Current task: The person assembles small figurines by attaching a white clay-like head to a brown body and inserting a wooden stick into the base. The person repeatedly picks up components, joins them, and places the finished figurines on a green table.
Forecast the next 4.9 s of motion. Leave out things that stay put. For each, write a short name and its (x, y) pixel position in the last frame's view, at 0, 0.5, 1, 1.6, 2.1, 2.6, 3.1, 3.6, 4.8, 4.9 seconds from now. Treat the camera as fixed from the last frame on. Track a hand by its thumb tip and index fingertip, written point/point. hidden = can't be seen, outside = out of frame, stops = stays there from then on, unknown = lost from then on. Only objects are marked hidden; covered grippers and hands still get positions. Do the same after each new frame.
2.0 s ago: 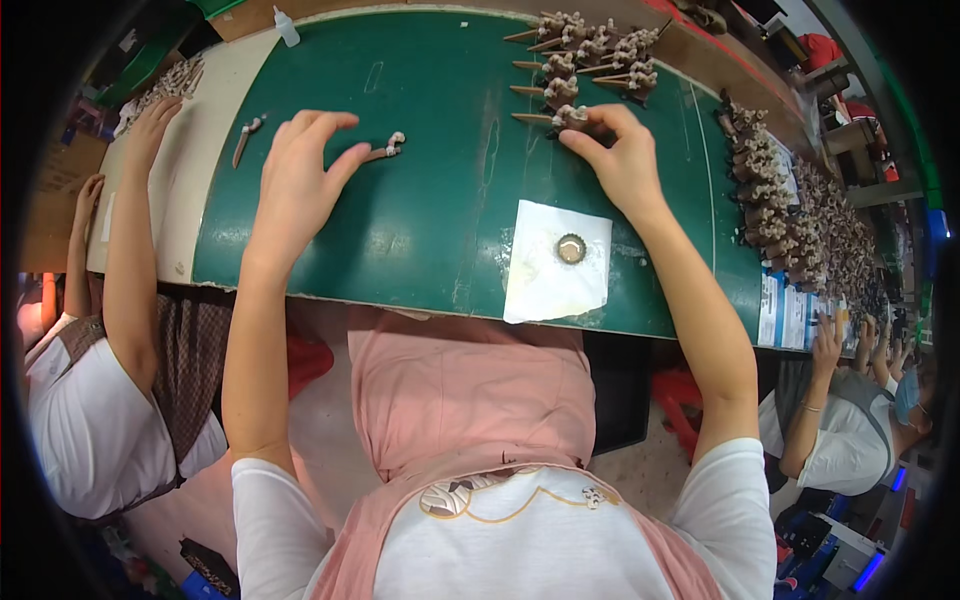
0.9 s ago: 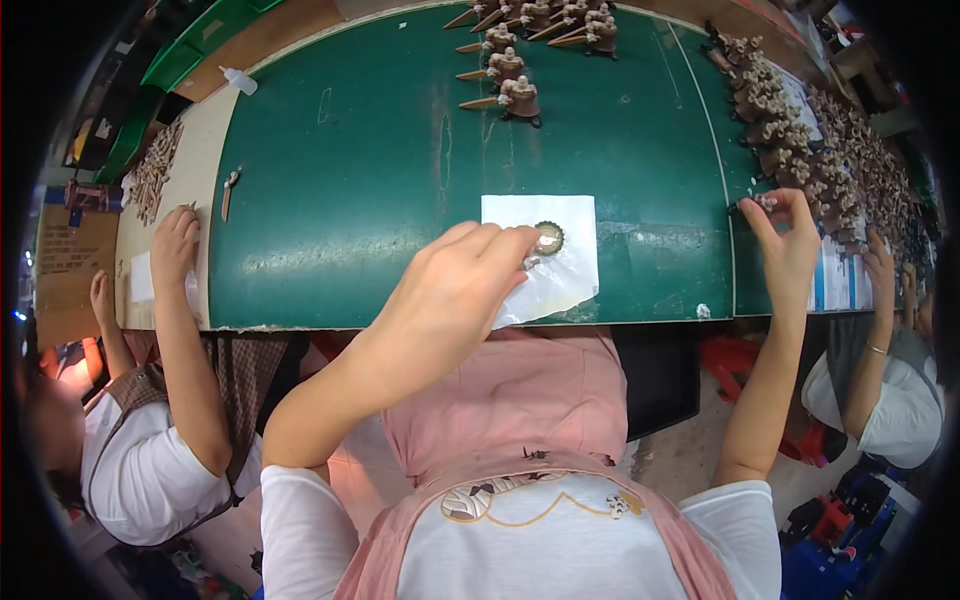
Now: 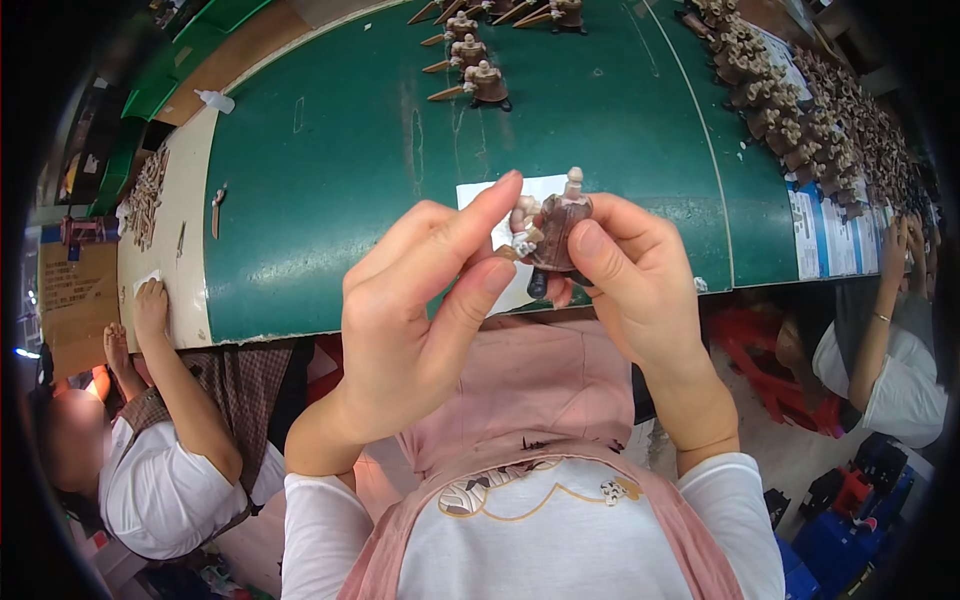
brown figurine body: (561, 228) (539, 258) (458, 336) (491, 113) stops
brown figurine body: hidden hidden hidden hidden hidden (666, 165) (666, 198) (567, 230) (553, 274) (551, 277)
figurine arm with sword: (519, 240) (507, 257) (481, 176) (463, 122) stops
figurine arm with sword: (216, 210) (216, 210) (216, 210) (218, 207) (331, 223) (445, 248) (475, 242) (518, 234) (534, 290) (540, 291)
left hand: (500, 266)/(515, 179) (533, 315)/(500, 188) (538, 340)/(499, 253) (220, 223)/(206, 212) (315, 236)/(308, 226) (432, 267)/(433, 235) (502, 255)/(523, 221) (508, 253)/(519, 175) (506, 305)/(508, 229) (513, 305)/(516, 229)
right hand: (573, 226)/(534, 214) (546, 283)/(563, 238) (500, 314)/(499, 292) (511, 136)/(517, 101) (749, 77)/(773, 88) (665, 167)/(681, 150) (645, 206)/(649, 183) (578, 208)/(550, 227) (583, 263)/(569, 252) (587, 267)/(568, 256)

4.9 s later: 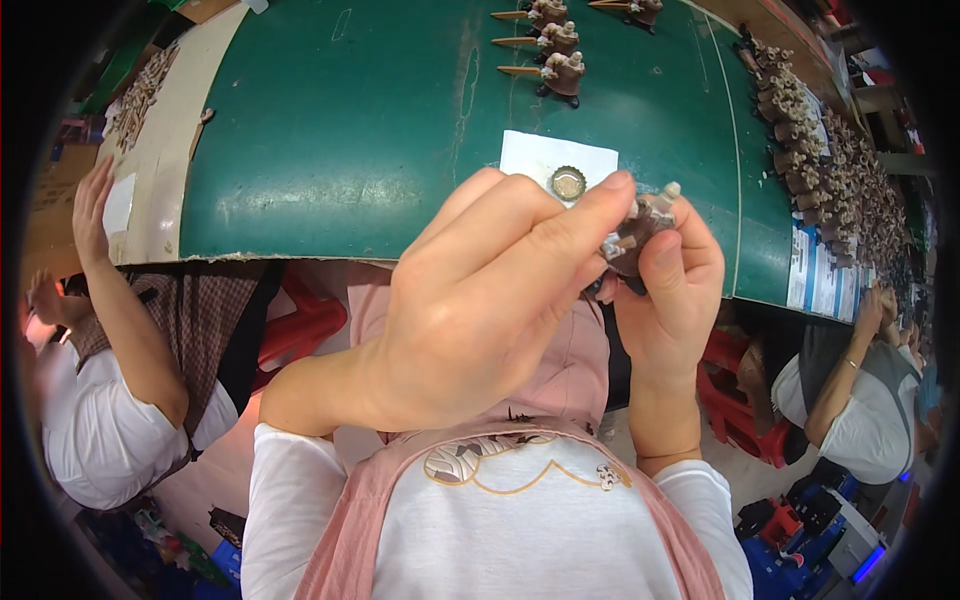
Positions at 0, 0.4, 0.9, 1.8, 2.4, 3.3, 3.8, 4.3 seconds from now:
brown figurine body: (639, 232) (632, 238) (621, 267) (653, 27) (643, 26) stops
brown figurine body: hidden hidden hidden hidden (827, 176) (683, 192) (689, 202) (639, 193)
figurine arm with sword: (612, 246) (605, 254) (624, 107) (626, 21) (615, 19) stops
figurine arm with sword: hidden (261, 114) (261, 114) (266, 115) (268, 115) (545, 199) (569, 189) (604, 175)
left hand: (583, 253)/(632, 174) (576, 261)/(637, 194) (632, 320)/(626, 174) (311, 123)/(298, 81) (263, 122)/(266, 97) (535, 222)/(536, 186) (548, 214)/(571, 181) (591, 210)/(609, 123)
right hand: (664, 234)/(633, 221) (647, 236)/(621, 228) (594, 268)/(635, 234) (646, 40)/(661, 23) (812, 159)/(817, 165) (662, 204)/(669, 178) (674, 209)/(670, 187) (638, 191)/(603, 193)

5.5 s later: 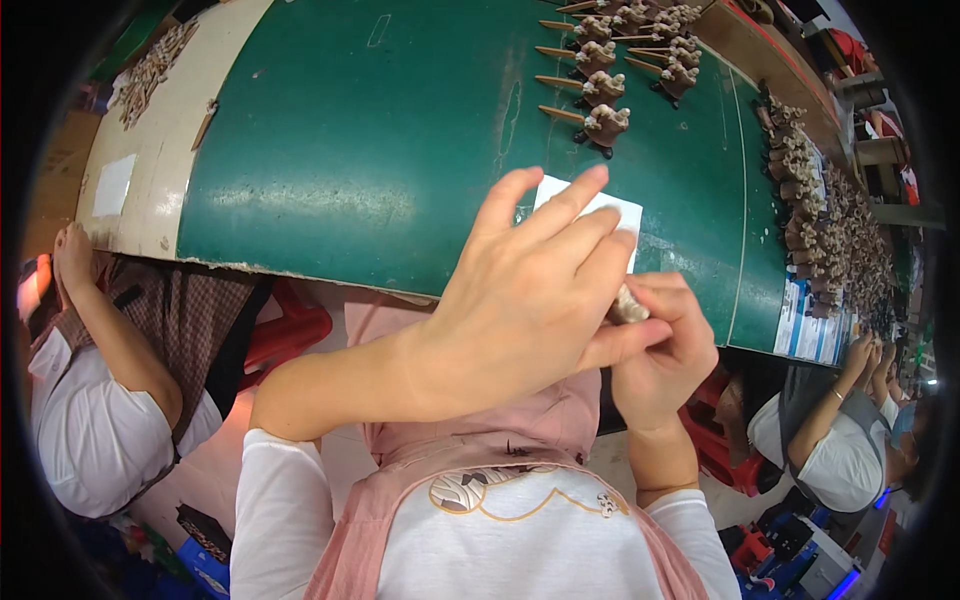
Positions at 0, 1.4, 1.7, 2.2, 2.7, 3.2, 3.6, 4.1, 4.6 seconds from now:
brown figurine body: (627, 304) (722, 125) (686, 111) stops
brown figurine body: hidden hidden hidden (813, 249) (808, 249) (789, 261) (752, 274) (744, 290) (711, 272)
figurine arm with sword: hidden (693, 106) (656, 98) stops
figurine arm with sword: hidden (198, 115) (209, 108) (372, 130) (388, 118) (430, 120) (430, 120) (430, 174) (611, 249)
left hand: (636, 319)/(624, 240) (440, 230)/(463, 248) (224, 108)/(207, 99) (344, 145)/(338, 138) (353, 118)/(336, 121) (398, 128)/(408, 114) (387, 176)/(359, 184) (414, 182)/(408, 174) (579, 270)/(602, 242)
right hand: (597, 313)/(622, 281) (709, 137)/(717, 125) (682, 130)/(697, 109) (803, 244)/(801, 237) (791, 243)/(797, 238) (775, 259)/(779, 248) (730, 271)/(739, 258) (715, 279)/(726, 273) (672, 269)/(672, 246)

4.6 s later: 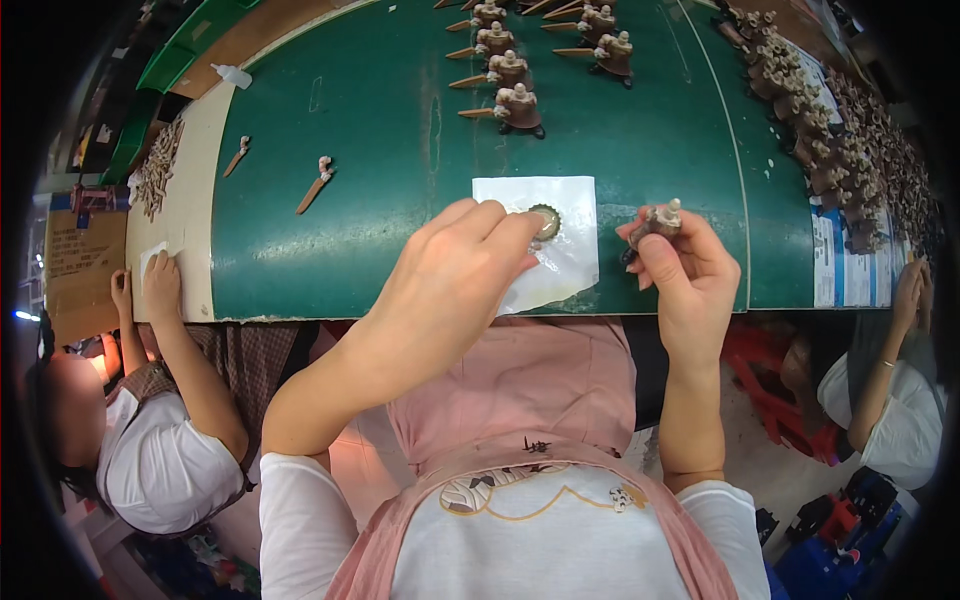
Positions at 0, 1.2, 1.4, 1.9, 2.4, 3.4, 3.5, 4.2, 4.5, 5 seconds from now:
brown figurine body: (654, 231) (557, 263) (563, 272) (531, 312) (615, 89) stops
brown figurine body: hidden hidden hidden hidden hidden (750, 176) (748, 176) (569, 238) (541, 269) (536, 328)
figurine arm with sword: (537, 235) (536, 267) (543, 278) (572, 153) (584, 86) stops
figurine arm with sword: (318, 184) (318, 184) (318, 184) (318, 184) (318, 187) (538, 230) (539, 229) (532, 243) (522, 271) (579, 173)
left hand: (527, 263)/(539, 229) (535, 273)/(559, 207) (557, 316)/(561, 196) (587, 324)/(560, 213) (323, 205)/(308, 188) (512, 257)/(536, 225) (512, 255)/(536, 224) (504, 262)/(531, 171) (505, 286)/(542, 216) (594, 336)/(570, 247)
right hand: (642, 236)/(642, 210) (577, 240)/(564, 243) (581, 281)/(597, 258) (557, 303)/(569, 279) (626, 107)/(650, 79) (743, 186)/(757, 170) (741, 186)/(755, 170) (595, 219)/(553, 231) (578, 245)/(569, 255) (561, 314)/(572, 291)

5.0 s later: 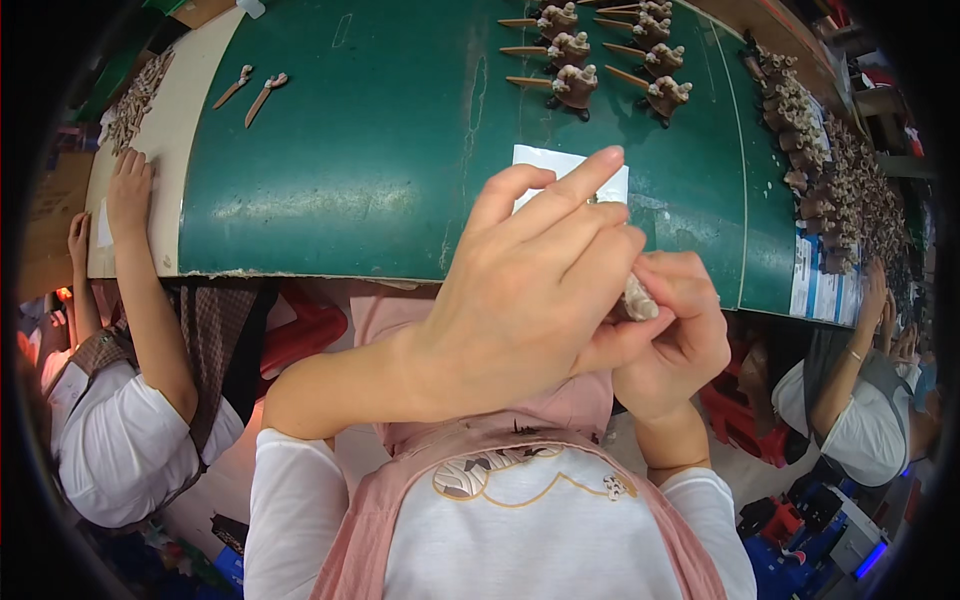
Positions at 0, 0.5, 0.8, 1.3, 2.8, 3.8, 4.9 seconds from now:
brown figurine body: (638, 295) (683, 134) (677, 128) stops
brown figurine body: hidden hidden hidden hidden (668, 231) (637, 248) (613, 256)
figurine arm with sword: (636, 161) (651, 118) stops
figurine arm with sword: (264, 96) (270, 90) (273, 87) (360, 157) (616, 208) (599, 276) (584, 267)
left hand: (639, 314)/(638, 226) (305, 101)/(282, 78) (268, 100)/(259, 97) (347, 173)/(338, 159) (605, 242)/(614, 156) (599, 297)/(621, 211) (596, 326)/(597, 182)
right hand: (607, 291)/(627, 268) (675, 148)/(691, 132) (683, 167)/(700, 145) (802, 187)/(797, 168) (669, 224)/(638, 221) (661, 270)/(638, 239) (613, 289)/(630, 239)

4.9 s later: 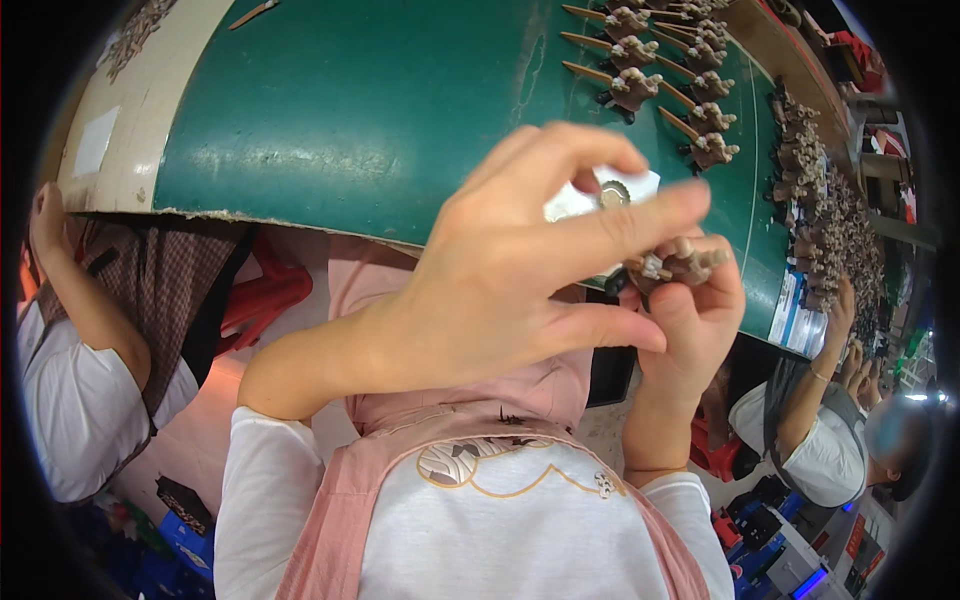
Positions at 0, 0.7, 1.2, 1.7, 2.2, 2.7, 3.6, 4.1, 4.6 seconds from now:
brown figurine body: (678, 264) (653, 311) (731, 190) (713, 186) stops
brown figurine body: hidden hidden hidden hidden hidden (788, 236) (703, 269) (707, 269) (690, 254)
figurine arm with sword: (642, 268) (689, 193) (705, 165) (687, 164) stops
figurine arm with sword: hidden hidden hidden hidden (239, 44) (276, 47) (619, 204) (646, 196) (662, 207)
left hand: (641, 327)/(680, 192) (654, 331)/(672, 232) (616, 236)/(602, 38) (256, 32)/(259, 18) (214, 40)/(214, 36) (267, 52)/(254, 55) (568, 221)/(613, 193) (604, 215)/(651, 177) (552, 228)/(609, 190)
right hand: (657, 294)/(673, 249) (623, 293)/(658, 271) (708, 200)/(722, 186) (778, 233)/(784, 227) (789, 243)/(785, 211) (777, 222)/(786, 221) (697, 274)/(703, 245) (704, 272)/(702, 247) (689, 253)/(683, 240)

